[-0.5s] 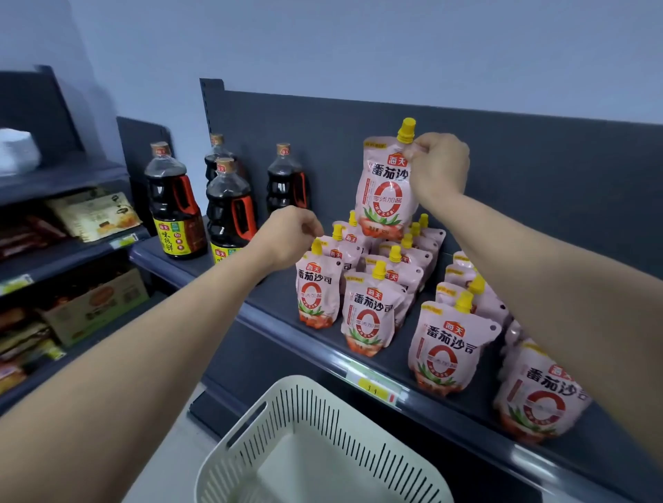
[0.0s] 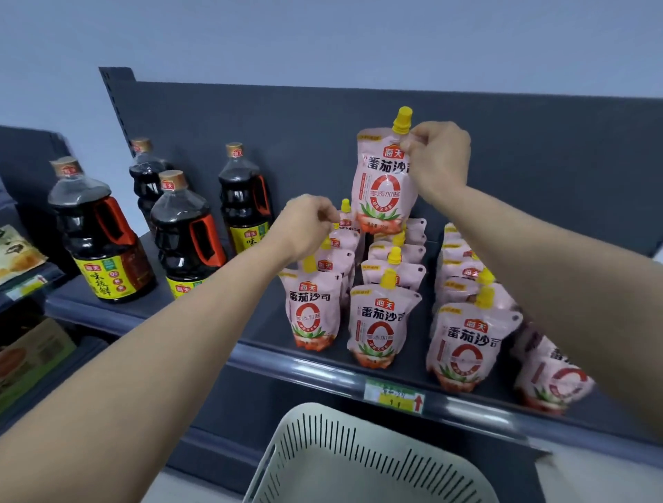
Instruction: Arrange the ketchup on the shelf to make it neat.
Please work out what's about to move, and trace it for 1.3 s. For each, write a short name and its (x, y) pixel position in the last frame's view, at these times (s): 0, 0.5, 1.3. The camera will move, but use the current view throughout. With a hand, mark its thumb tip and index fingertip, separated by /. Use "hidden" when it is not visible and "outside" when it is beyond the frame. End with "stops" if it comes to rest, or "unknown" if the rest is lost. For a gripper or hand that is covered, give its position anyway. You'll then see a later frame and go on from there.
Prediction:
pink ketchup pouch with yellow cap: (383, 179) (376, 175) (357, 182)
left hand: (325, 220)/(335, 220) (317, 238)/(319, 230) (320, 233)/(324, 226)
right hand: (407, 135)/(401, 148) (397, 130)/(390, 140) (374, 148)/(370, 157)

